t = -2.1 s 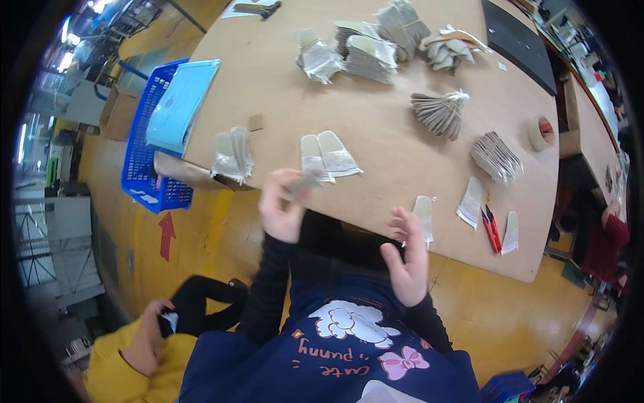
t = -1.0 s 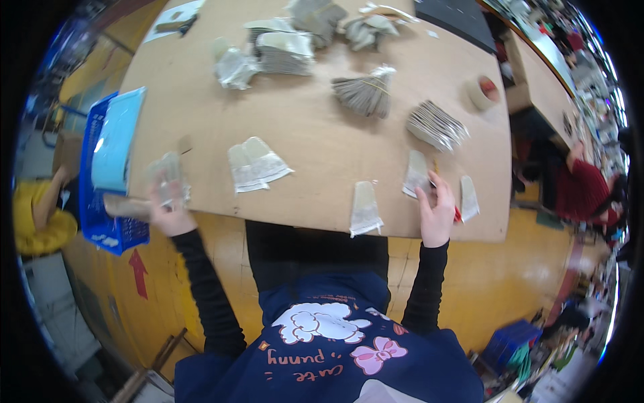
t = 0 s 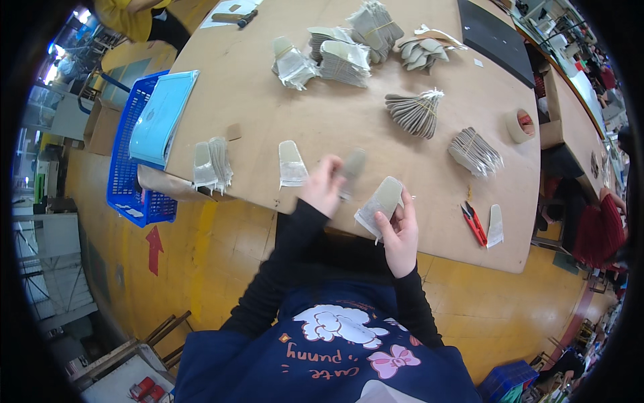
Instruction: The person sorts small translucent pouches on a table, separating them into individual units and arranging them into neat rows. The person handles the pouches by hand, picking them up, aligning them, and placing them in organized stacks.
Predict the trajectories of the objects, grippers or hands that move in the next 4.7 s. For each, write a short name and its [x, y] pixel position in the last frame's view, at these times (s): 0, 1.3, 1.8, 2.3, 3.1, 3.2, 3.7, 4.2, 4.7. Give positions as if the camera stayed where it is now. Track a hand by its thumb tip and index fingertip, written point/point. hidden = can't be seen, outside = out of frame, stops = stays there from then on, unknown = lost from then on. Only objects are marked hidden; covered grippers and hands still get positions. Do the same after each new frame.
stack of short grey pouches: [212, 164] [223, 160] [229, 157] [233, 160] [351, 175] [349, 173] [328, 174] [342, 189] [341, 214]
single short pouch: [292, 164] [291, 169] [223, 181] hidden hidden hidden hidden hidden hidden
single short pouch: [351, 173] [205, 161] hidden hidden hidden hidden hidden hidden hidden
single short pouch: hidden [288, 156] [217, 176] hidden hidden hidden hidden hidden hidden
left hand: [338, 178]/[337, 166] [206, 163]/[205, 151] [218, 163]/[217, 149] [238, 174]/[235, 155] [334, 195]/[345, 143] [333, 195]/[345, 143] [335, 193]/[345, 152] [327, 199]/[345, 169] [284, 203]/[347, 180]
right hand: [379, 214]/[397, 185] [299, 162]/[307, 147] [231, 179]/[233, 163] [239, 174]/[232, 137] [341, 197]/[368, 160] [347, 195]/[375, 160] [330, 187]/[351, 150] [376, 193]/[389, 160] [374, 211]/[382, 175]

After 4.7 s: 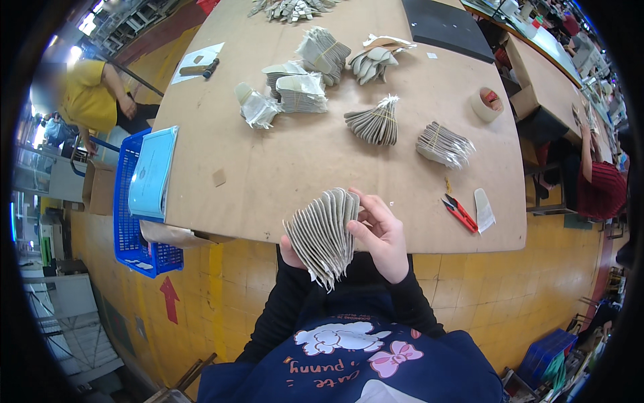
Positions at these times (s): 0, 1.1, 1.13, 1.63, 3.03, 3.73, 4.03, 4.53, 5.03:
stack of short grey pouches: [324, 234] [334, 236] [336, 234] [350, 210] [359, 193] [369, 243] [371, 253] [293, 250] [361, 300]
yellow rubber band: [448, 184] [448, 184] [448, 184] [448, 184] [448, 184] [413, 205] [393, 216] [375, 228] [391, 228]
left hand: [270, 234]/[324, 202] [297, 242]/[337, 212] [300, 239]/[337, 211] [338, 196]/[352, 193] [347, 208]/[348, 173] [366, 282]/[377, 220] [363, 291]/[381, 230] [270, 267]/[314, 229] [362, 297]/[384, 264]
right hand: [347, 225]/[350, 190] [353, 222]/[357, 209] [355, 220]/[360, 206] [361, 230]/[361, 197] [406, 182]/[412, 169] [386, 219]/[383, 212] [390, 229]/[389, 225] [436, 222]/[439, 227] [372, 316]/[342, 303]

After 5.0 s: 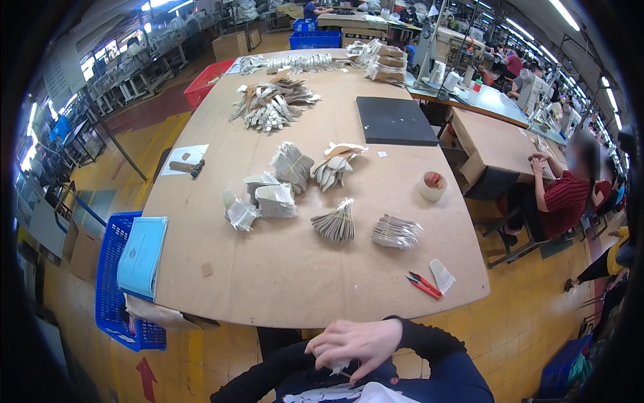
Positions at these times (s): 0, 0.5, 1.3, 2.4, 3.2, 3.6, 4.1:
stack of short grey pouches: [340, 364] [326, 313] [262, 266] [220, 238] stops
bundle of long grey pouches: [334, 165] [334, 165] [334, 165] [310, 218] [310, 290] [310, 298] [289, 295]
yellow rubber band: [354, 301] [368, 299] hidden [222, 234] stops
yellow rubber band: hidden hidden hidden hidden [328, 300] [331, 305] [344, 309]
left hand: [341, 364]/[358, 337] [313, 337]/[329, 302] [278, 283]/[244, 262] [295, 288]/[275, 261] [304, 296]/[306, 282] [307, 294]/[305, 283] [292, 289]/[286, 279]
right hand: [352, 374]/[323, 364] [427, 277]/[390, 250] [358, 297]/[358, 292] [348, 182]/[341, 175] [338, 294]/[328, 288] [342, 298]/[338, 295] [378, 314]/[378, 312]

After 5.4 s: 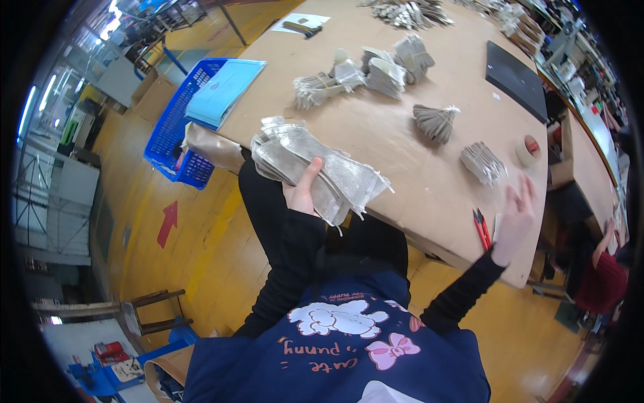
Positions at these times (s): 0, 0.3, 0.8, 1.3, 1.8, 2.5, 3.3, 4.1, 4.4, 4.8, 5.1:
bundle of long grey pouches: [314, 171] [353, 186] [357, 179] [370, 147] [410, 158] [401, 161] [380, 150] [371, 158] [381, 154] [406, 141] [435, 126]
thin stack of long pouches: hidden hidden [383, 183] [461, 189] [454, 190] [454, 190] [454, 190] [454, 190] [454, 190] [463, 181] [481, 159]
thin stack of long pouches: hidden hidden hidden hidden [425, 162] [414, 170] [430, 152] [430, 152] [430, 152] [442, 156] [447, 153]
fan-shaped banded pouch bundle: [435, 122] [435, 122] [435, 122] [435, 122] [435, 122] [435, 122] [435, 122] [435, 122] [435, 122] [435, 122] [456, 98]
banded bundle of short pouches: [483, 163] [483, 163] [483, 163] [483, 163] [483, 163] [483, 163] [483, 163] [483, 163] [483, 163] [483, 163] [494, 144]
left hand: [321, 162]/[299, 151] [366, 182]/[346, 164] [357, 178]/[355, 165] [347, 159]/[362, 146] [397, 186]/[394, 174] [389, 181]/[388, 173] [373, 174]/[373, 168] [372, 177]/[370, 172] [384, 168]/[376, 162] [407, 159]/[397, 148] [431, 142]/[422, 135]
right hand: [508, 188]/[516, 179] [389, 204]/[401, 168] [380, 201]/[394, 166] [456, 187]/[467, 167] [405, 188]/[428, 168] [397, 187]/[429, 161] [379, 177]/[406, 151] [416, 172]/[427, 153] [423, 174]/[434, 154] [422, 170]/[438, 149] [447, 148]/[457, 130]

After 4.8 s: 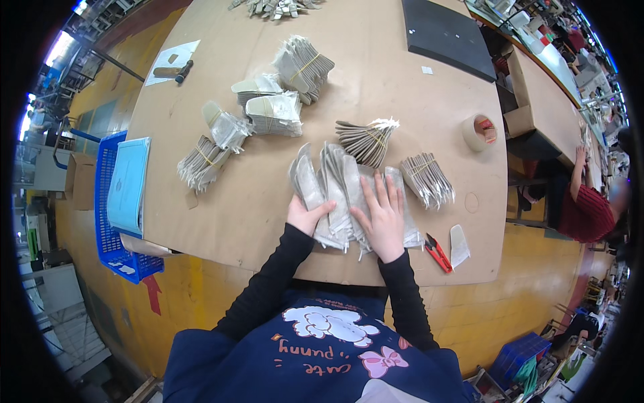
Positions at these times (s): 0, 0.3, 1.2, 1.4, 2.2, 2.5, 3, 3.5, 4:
stack of short grey pouches: [203, 162] [203, 162] [299, 222] [301, 221] [275, 216] [278, 198] [309, 216] [320, 219] [322, 223]
bundle of long grey pouches: [322, 196] [354, 158] [335, 166] stops
thin stack of long pouches: [404, 207] [422, 166] stops
thin stack of long pouches: [370, 196] [376, 189] [390, 171] stops
fan-shaped banded pouch bundle: [366, 140] [373, 104] stops
banded bundle of short pouches: [428, 179] [436, 150] stops
yellow rubber band: [205, 156] [205, 156] hidden hidden [461, 206] [457, 211] [457, 199] stops
large banded pouch bundle: [304, 66] [304, 66] [304, 66] [304, 66] [304, 66] [304, 66] [304, 66] [304, 66] [311, 55]
thick shiny pouch bundle: [273, 111] [273, 111] [273, 111] [273, 111] [273, 111] [273, 111] [273, 111] [273, 111] [265, 76]
left hand: [333, 203]/[318, 185] [355, 169]/[343, 155] [297, 242]/[286, 207] [298, 241]/[294, 202] [261, 222]/[278, 201] [263, 198]/[280, 185] [311, 223]/[313, 200] [300, 136]/[251, 102] [314, 105]/[282, 79]
right hand: [353, 209]/[365, 178] [377, 166]/[385, 139] [297, 231]/[303, 226] [300, 226]/[305, 228] [451, 205]/[449, 203] [455, 214]/[464, 210] [326, 236]/[333, 194] [314, 236]/[328, 191] [320, 233]/[339, 189]

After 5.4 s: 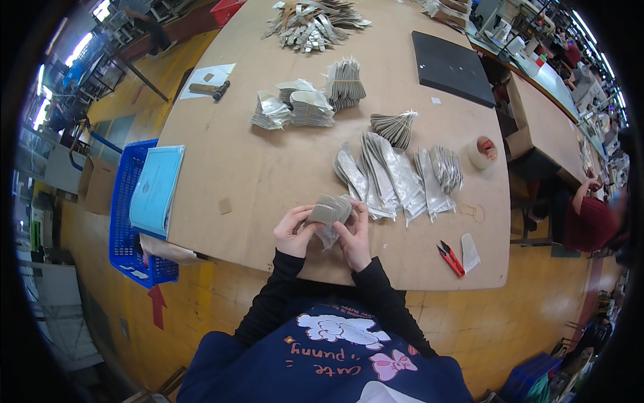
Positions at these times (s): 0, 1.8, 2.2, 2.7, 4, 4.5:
left hand: [320, 224]/[315, 212] [299, 172]/[296, 160] [314, 226]/[312, 213] [317, 235]/[327, 224] [287, 183]/[281, 166] [336, 237]/[327, 217]
right hand: [335, 224]/[349, 201] [329, 235]/[352, 203] [328, 232]/[348, 200] [337, 223]/[351, 198] [337, 223]/[351, 198] [353, 219]/[356, 198]

